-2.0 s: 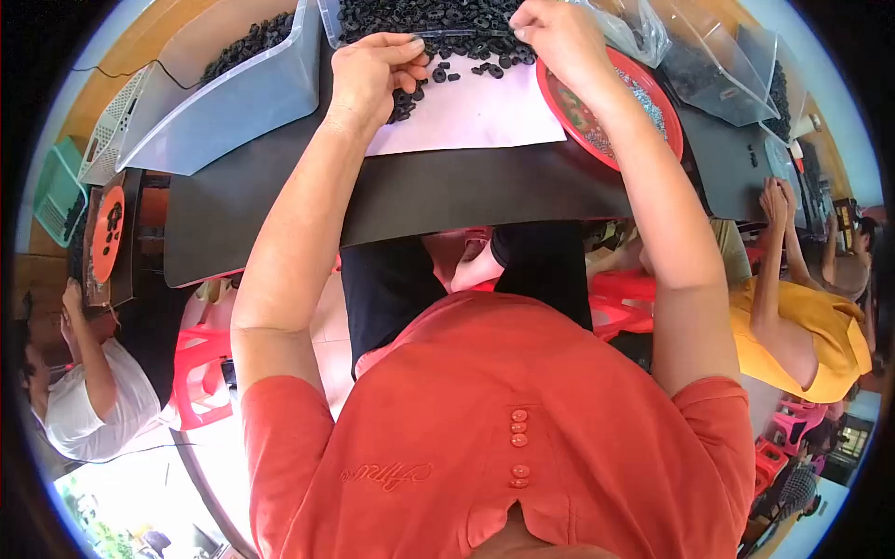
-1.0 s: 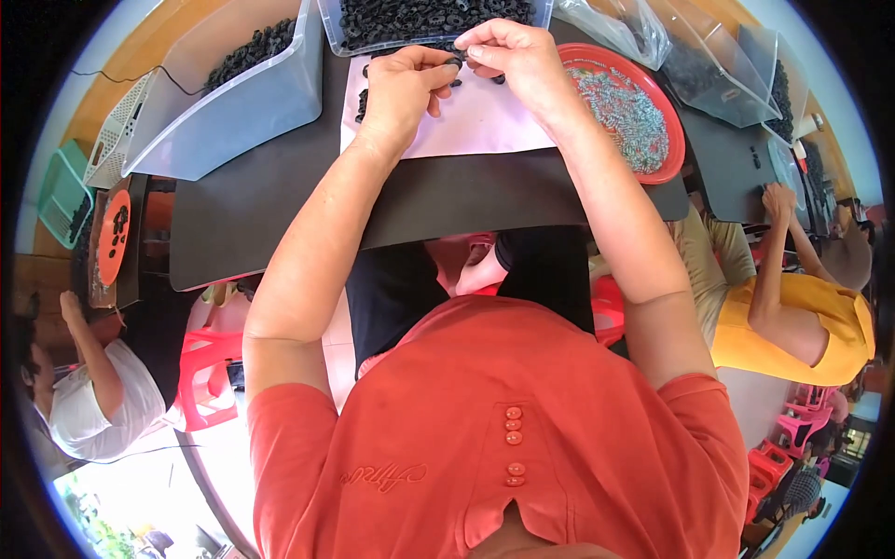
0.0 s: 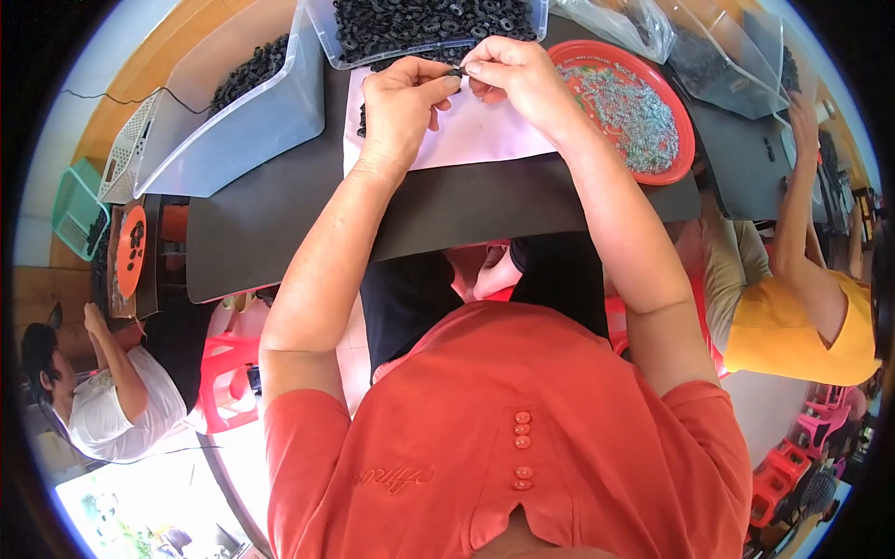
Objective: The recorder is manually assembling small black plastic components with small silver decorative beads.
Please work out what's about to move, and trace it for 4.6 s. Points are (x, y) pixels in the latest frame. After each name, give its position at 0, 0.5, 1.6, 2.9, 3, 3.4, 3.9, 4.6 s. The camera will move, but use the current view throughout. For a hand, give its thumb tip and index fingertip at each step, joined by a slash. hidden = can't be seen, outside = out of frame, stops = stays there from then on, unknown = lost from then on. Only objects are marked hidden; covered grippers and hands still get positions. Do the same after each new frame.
right hand: (468, 64)/(465, 71) (466, 67)/(466, 72) (458, 68)/(448, 69) (468, 80)/(465, 70) (467, 80)/(464, 72) (462, 92)/(467, 82) (457, 83)/(455, 67) (455, 90)/(457, 66)

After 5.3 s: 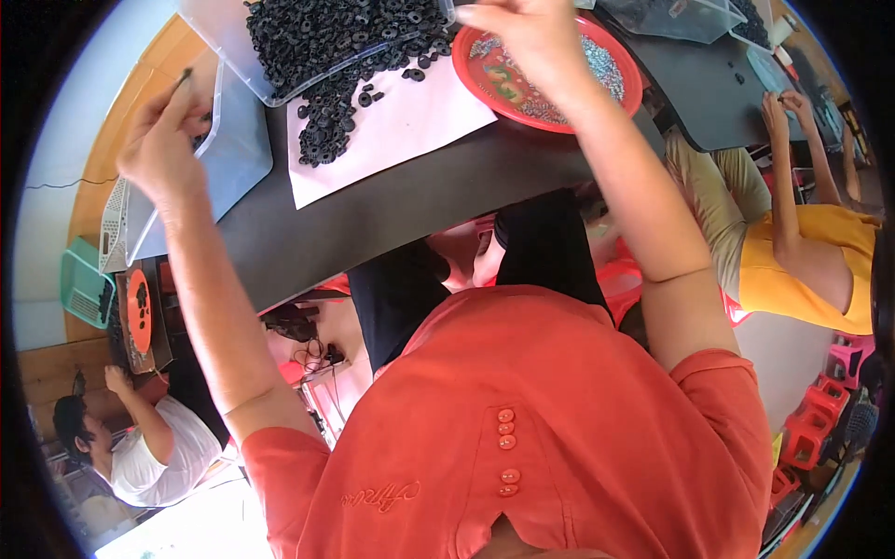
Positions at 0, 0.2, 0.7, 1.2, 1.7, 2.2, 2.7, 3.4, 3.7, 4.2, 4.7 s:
small black plastic ring: hidden hidden hidden hidden hidden hidden hidden hidden hidden (429, 61) (407, 83)
left hand: (188, 83)/(188, 84) (264, 69)/(259, 48) (495, 93)/(487, 82) (484, 86)/(489, 87) (489, 91)/(484, 83) (503, 95)/(501, 87) (423, 5)/(446, 12) (417, 72)/(408, 57) (422, 78)/(415, 66) (426, 69)/(426, 71) (418, 91)/(409, 86)
right hand: (462, 15)/outside (547, 36)/(550, 26) (535, 73)/(534, 67) (536, 76)/(536, 70) (542, 73)/(545, 67) (537, 73)/(541, 69) (455, 8)/(452, 2) (439, 27)/(439, 26) (441, 29)/(439, 27) (427, 47)/(426, 36) (411, 64)/(403, 53)

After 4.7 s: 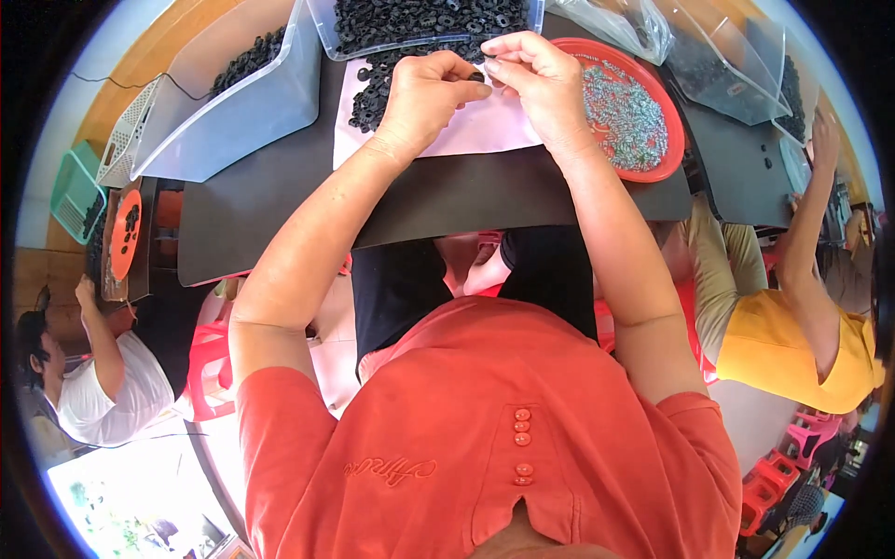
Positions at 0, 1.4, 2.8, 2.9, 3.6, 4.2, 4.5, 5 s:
small black plastic ring: (477, 78) hidden (464, 73) stops
left hand: (485, 90)/(476, 82) (460, 67)/(457, 71) (463, 77)/(463, 78) (463, 76)/(463, 78) (461, 81)/(458, 82) (456, 86)/(451, 86) (455, 76)/(454, 77) (457, 71)/(459, 80)
right hand: (490, 61)/(487, 48) (492, 91)/(487, 79) (473, 64)/(467, 67) (472, 65)/(465, 68) (477, 72)/(469, 67) (458, 86)/(470, 78) (462, 71)/(464, 59) (458, 83)/(476, 76)

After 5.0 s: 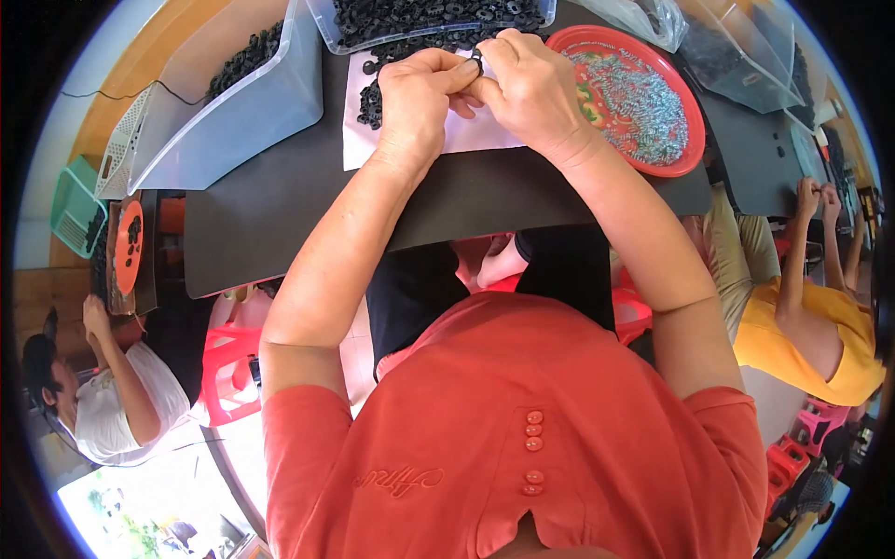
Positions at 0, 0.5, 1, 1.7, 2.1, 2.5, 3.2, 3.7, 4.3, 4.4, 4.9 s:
left hand: (474, 62)/(476, 72) outside (399, 60)/(390, 50) (357, 60)/(358, 55) (353, 61)/(354, 54) (376, 62)/(371, 54) (582, 85)/(579, 74) (627, 89)/(616, 81) (611, 64)/(611, 75) (587, 54)/(590, 65) (499, 84)/(498, 66)
right hand: (475, 75)/(494, 67) (524, 28)/(538, 9) (578, 71)/(583, 60) (580, 80)/(583, 70) (588, 79)/(595, 78) (597, 84)/(603, 81) (618, 66)/(615, 63) (628, 64)/(626, 54) (625, 57)/(620, 42) (604, 52)/(595, 43) (569, 30)/(562, 32)

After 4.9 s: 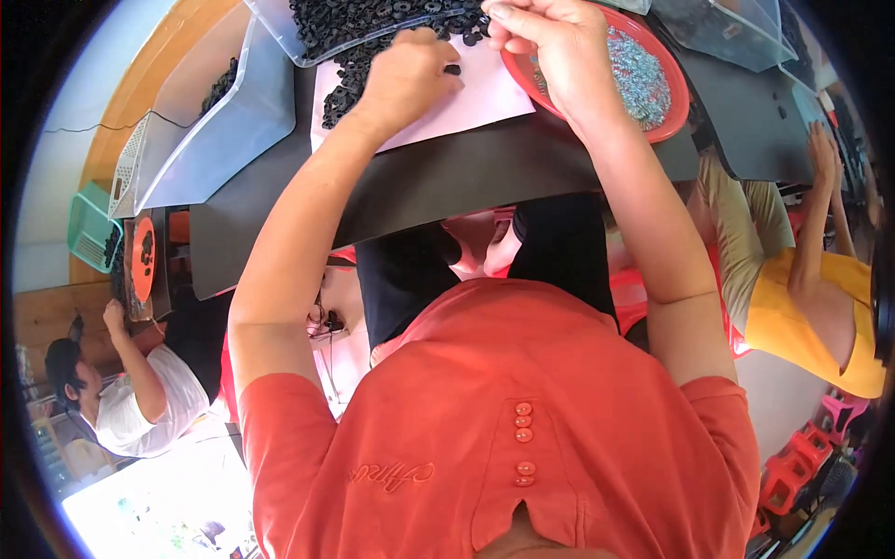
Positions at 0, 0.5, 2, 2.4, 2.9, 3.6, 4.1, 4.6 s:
small black plastic ring: (452, 68) (444, 50) (450, 58) (360, 21) (362, 23) (358, 31) (398, 32) (406, 38)
left hand: (456, 72)/(454, 55) (433, 44)/(449, 43) (438, 56)/(452, 53) (351, 28)/(368, 24) (348, 32)/(359, 28) (352, 36)/(360, 33) (391, 35)/(395, 33) (404, 40)/(407, 39)
right hand: (494, 6)/(488, 10) (464, 44)/(466, 40) (459, 45)/(455, 40) (452, 7)/outside (426, 61)/(431, 60) (356, 90)/(352, 90) (414, 15)/(408, 18) (413, 25)/(405, 27)

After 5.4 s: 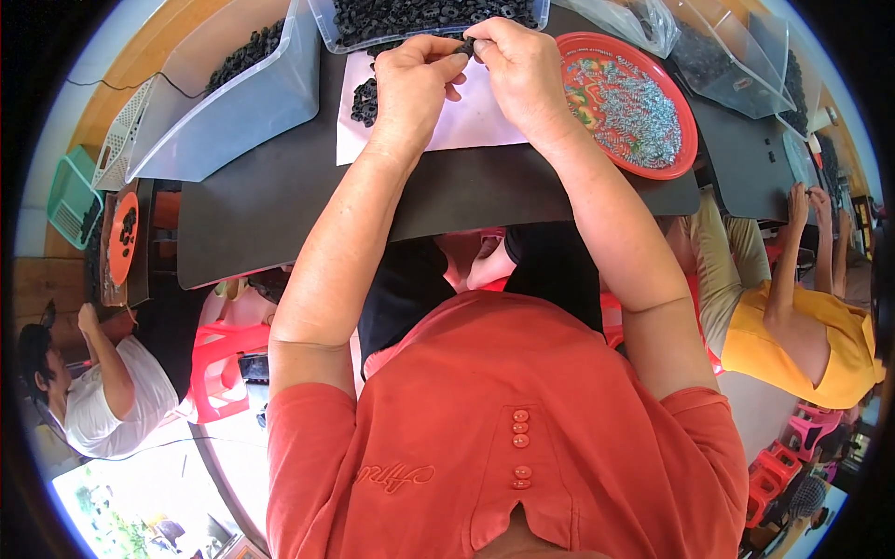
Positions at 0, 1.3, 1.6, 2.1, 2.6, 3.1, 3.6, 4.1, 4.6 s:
small black plastic ring: hidden hidden hidden hidden hidden hidden (466, 86) (466, 93) (454, 106)
left hand: (463, 56)/(464, 51) (457, 64)/(455, 62) (452, 52)/(456, 53) (458, 56)/(463, 58) outside/(344, 2) (406, 41)/(395, 33) (459, 93)/(452, 80) (468, 102)/(445, 95) (468, 84)/(452, 70)
right hand: (482, 39)/(473, 31) (463, 66)/(469, 54) (468, 60)/(463, 33) (467, 65)/(471, 52) (514, 32)/(525, 32) (560, 65)/(567, 55) (586, 65)/(585, 61) (543, 43)/(540, 36) (479, 42)/(474, 37)

